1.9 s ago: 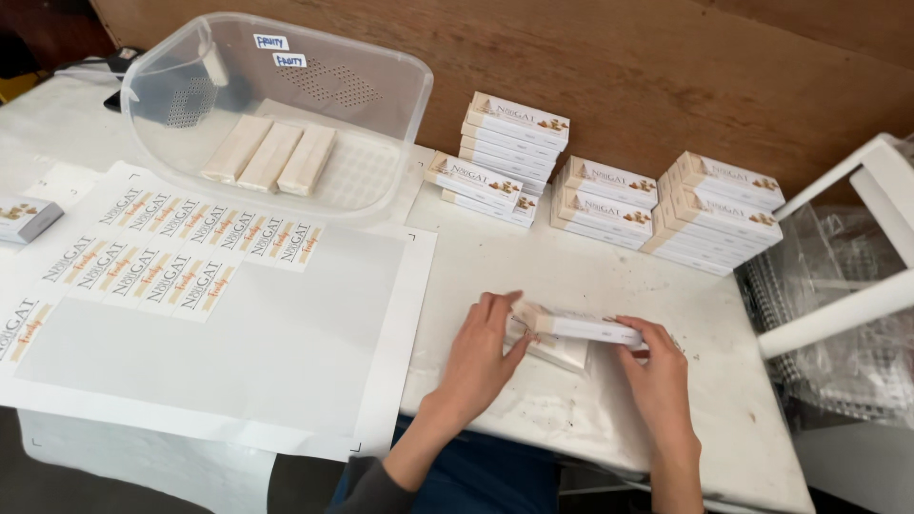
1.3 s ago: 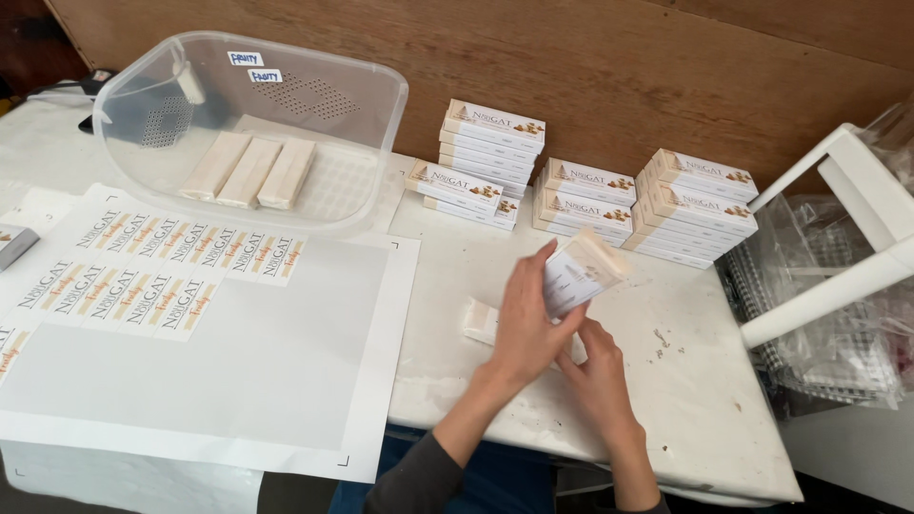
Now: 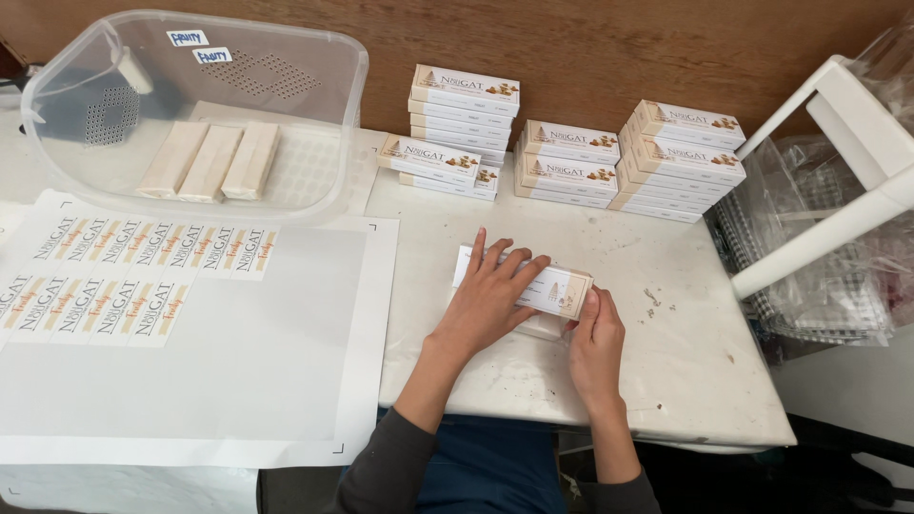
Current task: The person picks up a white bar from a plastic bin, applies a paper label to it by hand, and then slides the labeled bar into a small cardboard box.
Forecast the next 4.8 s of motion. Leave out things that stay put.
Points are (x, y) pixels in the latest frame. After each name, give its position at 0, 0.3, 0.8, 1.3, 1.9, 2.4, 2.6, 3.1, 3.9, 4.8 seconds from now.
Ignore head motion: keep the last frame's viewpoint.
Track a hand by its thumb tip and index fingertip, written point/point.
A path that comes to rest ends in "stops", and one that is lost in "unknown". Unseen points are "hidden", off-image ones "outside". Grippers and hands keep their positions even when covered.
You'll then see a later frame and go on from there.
white nougat cardboard box: (528, 283) (531, 284) (530, 284) (527, 285) (524, 280) (556, 287) (557, 287) (554, 288) (599, 293) (595, 300)
white nougat bar with label: (531, 324) (531, 324) (531, 324) (531, 324) (531, 324) (531, 324) (531, 324) (531, 324) (456, 284) (461, 290)
left hand: (537, 312)/(547, 262) (541, 312)/(551, 261) (540, 315)/(551, 261) (537, 314)/(548, 264) (538, 310)/(546, 256) (552, 312)/(550, 251) (555, 309)/(549, 250) (566, 327)/(546, 265) (538, 326)/(530, 255) (533, 320)/(529, 276)
right hand: (596, 292)/(573, 290) (602, 296)/(574, 293) (599, 300)/(573, 286) (591, 305)/(570, 291) (583, 310)/(590, 279) (550, 306)/(574, 271) (550, 306)/(573, 273) (542, 313)/(552, 259) (572, 317)/(581, 271) (567, 325)/(566, 287)

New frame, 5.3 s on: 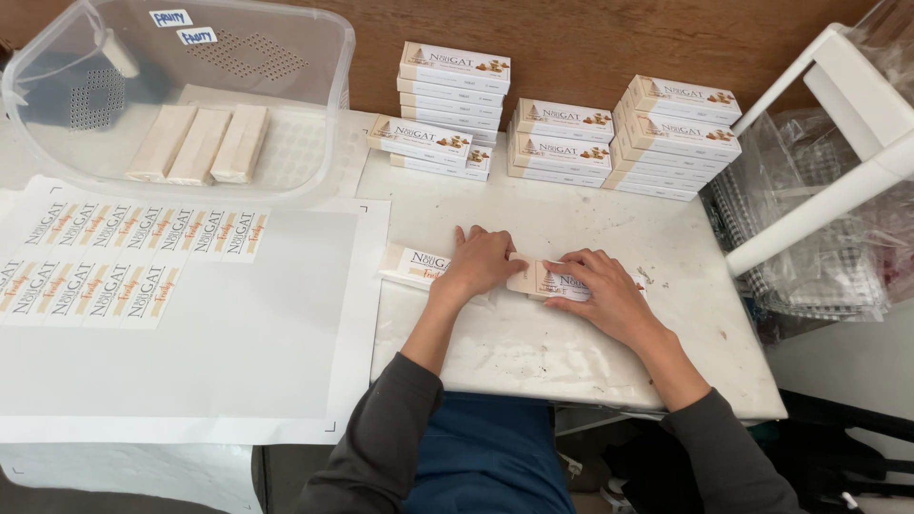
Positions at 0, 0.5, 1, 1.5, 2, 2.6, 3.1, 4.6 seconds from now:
left hand: (523, 265)/(510, 260) (507, 257)/(506, 247) (527, 311)/(547, 268) (539, 306)/(552, 277) (514, 303)/(526, 278) (532, 345)/(535, 301) (529, 327)/(536, 301) (536, 311)/(520, 258)

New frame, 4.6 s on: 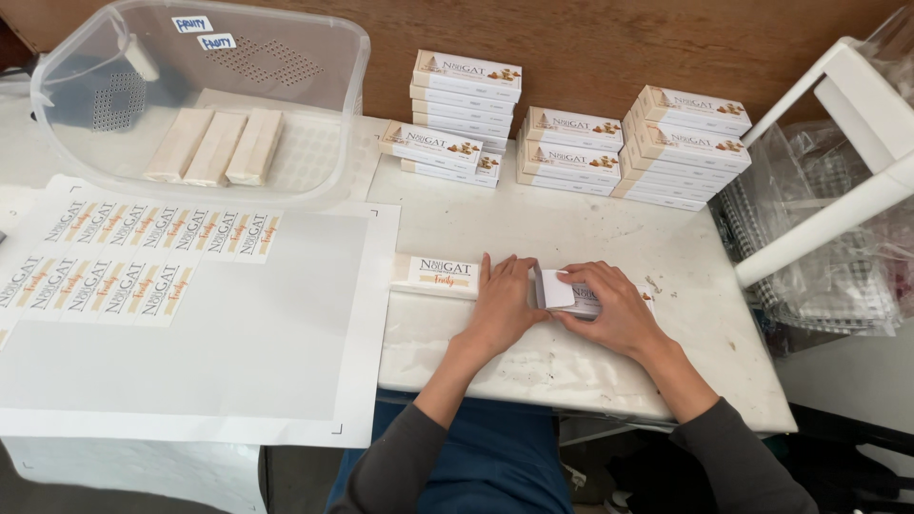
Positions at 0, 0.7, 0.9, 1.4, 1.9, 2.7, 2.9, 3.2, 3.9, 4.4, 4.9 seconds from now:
white nougat bar with label: (444, 277) (444, 277) (444, 277) (444, 277) (452, 277) (461, 281) (463, 282) (474, 284) (474, 284) (484, 287) (491, 292)
left hand: (547, 318)/(531, 265) (546, 313)/(548, 265) (553, 315)/(547, 266) (547, 327)/(545, 253) (503, 304)/(504, 266) (523, 307)/(519, 281) (521, 308)/(521, 282) (534, 313)/(536, 283) (531, 315)/(528, 269) (529, 322)/(518, 280) (489, 306)/(458, 258)
right hand: (558, 315)/(561, 280) (555, 306)/(555, 281) (554, 309)/(552, 284) (556, 325)/(554, 290) (552, 319)/(556, 292) (544, 335)/(557, 290) (550, 321)/(558, 290) (552, 320)/(559, 290) (543, 319)/(550, 289) (537, 319)/(544, 290) (534, 320)/(541, 293)

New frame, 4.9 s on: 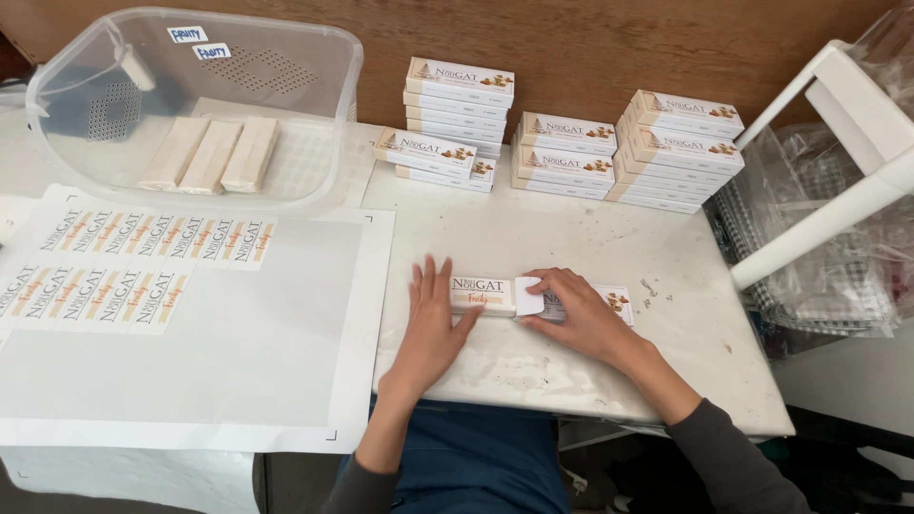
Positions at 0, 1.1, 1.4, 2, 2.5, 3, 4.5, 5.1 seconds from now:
white nougat cardboard box: (576, 304) (566, 308) (561, 307) (547, 306) (542, 301) (536, 297) (531, 247) (529, 259)
left hand: (479, 310)/(449, 262) (431, 301)/(445, 286) (432, 292)/(456, 283) (442, 290)/(474, 285) (468, 284)/(478, 282) (493, 324)/(476, 272) (522, 251)/(508, 206) (517, 243)/(524, 232)
right hand: (526, 323)/(533, 296) (653, 322)/(636, 302) (653, 323)/(639, 301) (637, 318)/(627, 297) (611, 316)/(611, 301) (509, 323)/(517, 273) (539, 247)/(573, 206) (552, 241)/(553, 229)

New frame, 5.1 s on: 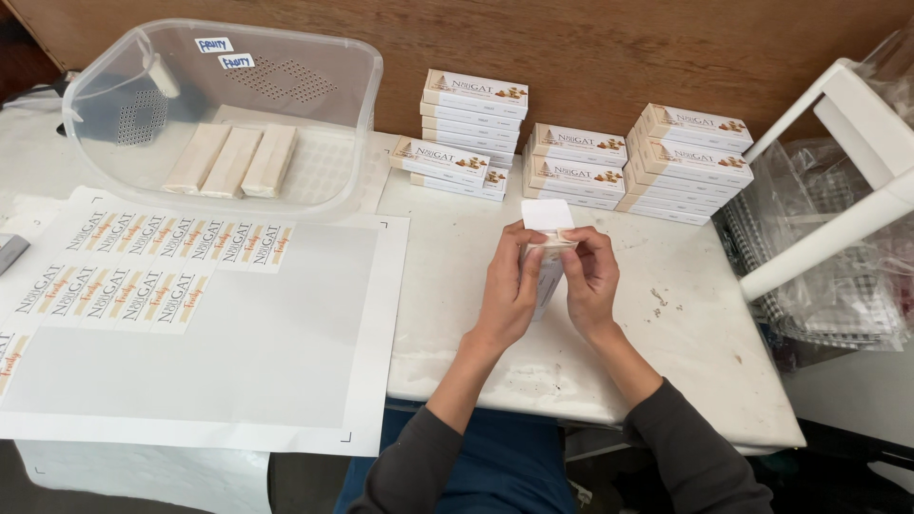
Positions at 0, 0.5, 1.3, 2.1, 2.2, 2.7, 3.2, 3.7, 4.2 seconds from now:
white nougat cardboard box: (547, 266) (545, 271) (551, 273) (548, 278) (548, 278) (550, 280) (550, 281) (548, 280) (562, 279)
left hand: (536, 249)/(543, 239) (545, 236)/(539, 227) (547, 243)/(550, 228) (536, 244)/(552, 237) (538, 245)/(554, 238) (552, 262)/(558, 246) (541, 265)/(557, 246) (538, 269)/(553, 256) (544, 282)/(530, 228)
right hand: (569, 249)/(569, 237) (571, 238)/(572, 238) (575, 245)/(575, 231) (576, 251)/(571, 242) (577, 252)/(571, 243) (560, 265)/(572, 247) (559, 266)/(569, 251) (559, 266)/(562, 252) (552, 283)/(572, 250)

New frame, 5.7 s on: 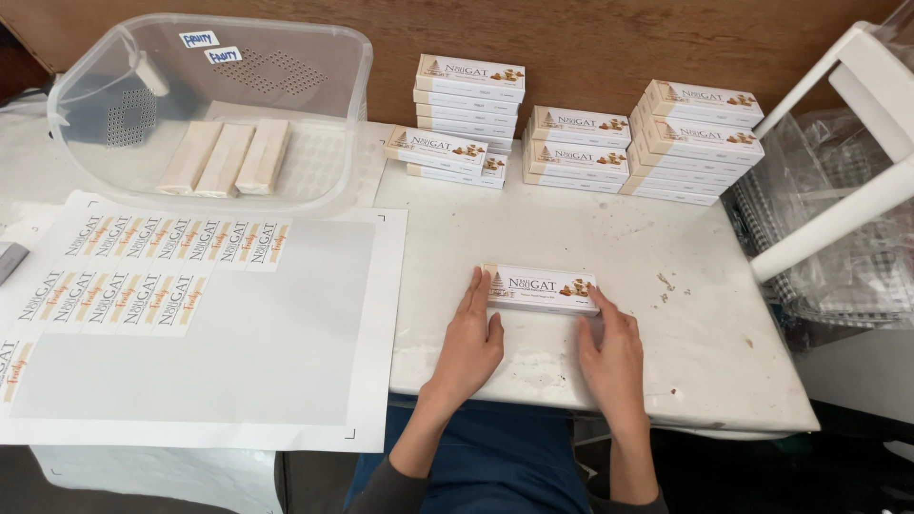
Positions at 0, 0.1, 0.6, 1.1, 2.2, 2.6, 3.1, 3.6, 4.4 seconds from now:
white nougat cardboard box: (538, 288) (539, 290) (538, 286) (536, 289) (536, 307) (539, 333) (535, 329) (540, 323) (527, 312)
left hand: (495, 317)/(487, 271) (493, 318)/(487, 273) (536, 317)/(542, 275) (516, 325)/(504, 276) (490, 311)/(474, 280) (506, 328)/(492, 300) (504, 344)/(487, 313) (526, 339)/(493, 306) (478, 335)/(454, 279)
right hand: (583, 322)/(591, 289) (574, 325)/(587, 290) (557, 330)/(546, 281) (583, 341)/(579, 288) (576, 322)/(601, 281) (577, 335)/(587, 299) (555, 350)/(569, 320) (536, 341)/(571, 317) (573, 344)/(599, 296)

